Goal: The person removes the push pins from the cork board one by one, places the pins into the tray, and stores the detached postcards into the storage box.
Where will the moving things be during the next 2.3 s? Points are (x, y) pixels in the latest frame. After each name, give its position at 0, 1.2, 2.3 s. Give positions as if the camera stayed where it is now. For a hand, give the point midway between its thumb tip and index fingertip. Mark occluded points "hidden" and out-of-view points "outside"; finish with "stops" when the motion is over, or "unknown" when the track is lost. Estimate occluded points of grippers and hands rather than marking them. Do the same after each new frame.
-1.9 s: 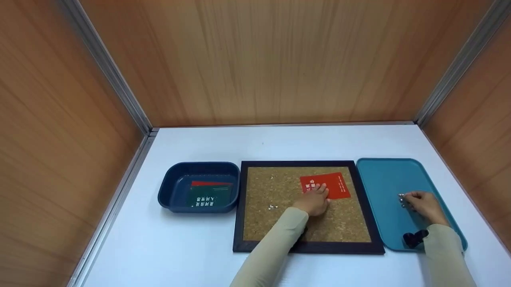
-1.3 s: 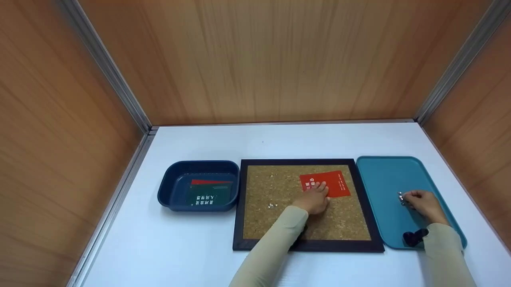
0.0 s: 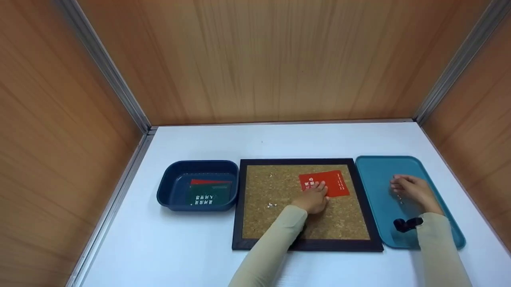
right hand: (391, 177) (359, 170) unknown

